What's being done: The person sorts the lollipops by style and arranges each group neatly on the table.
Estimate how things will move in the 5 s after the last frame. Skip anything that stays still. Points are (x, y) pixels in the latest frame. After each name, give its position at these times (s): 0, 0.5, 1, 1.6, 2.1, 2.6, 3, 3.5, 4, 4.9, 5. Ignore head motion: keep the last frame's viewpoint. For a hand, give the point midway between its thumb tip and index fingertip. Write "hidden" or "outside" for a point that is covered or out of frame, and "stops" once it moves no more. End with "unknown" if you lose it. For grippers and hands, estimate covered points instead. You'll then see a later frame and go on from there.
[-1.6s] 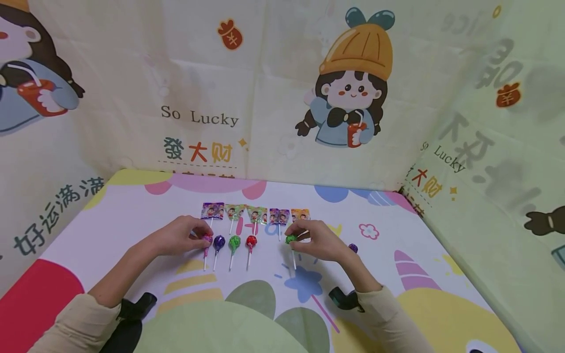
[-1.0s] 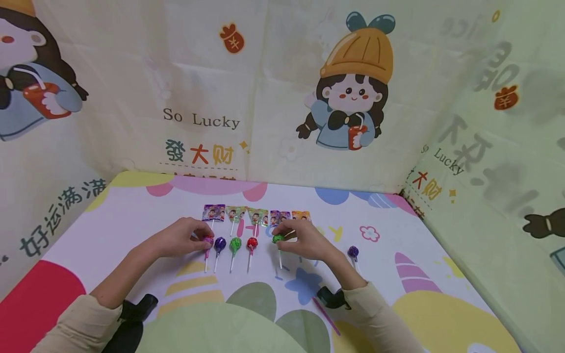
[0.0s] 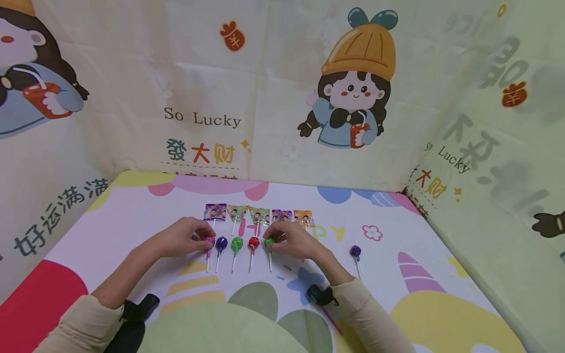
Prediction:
right hand: (265, 246) (265, 245) (268, 242) (283, 242) (295, 245) (307, 246) (316, 245) (329, 243) (344, 241) (354, 251) (354, 252)

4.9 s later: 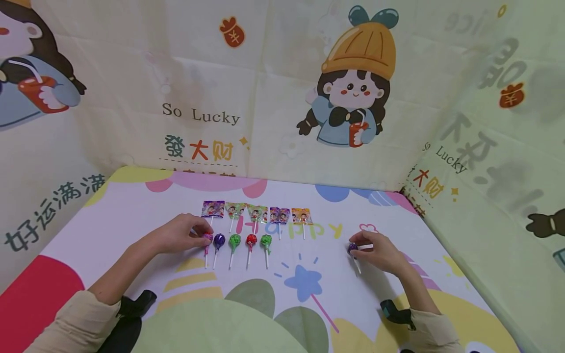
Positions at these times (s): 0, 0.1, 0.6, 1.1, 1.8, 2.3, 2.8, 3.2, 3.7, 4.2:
purple round lollipop: (352, 251) (352, 251) (352, 252) (353, 250) (345, 243) (334, 240) (323, 239) (313, 239) (300, 240) (290, 242)
right hand: (352, 250) (351, 251) (351, 252) (351, 249) (342, 243) (331, 240) (319, 239) (310, 239) (296, 240) (286, 242)

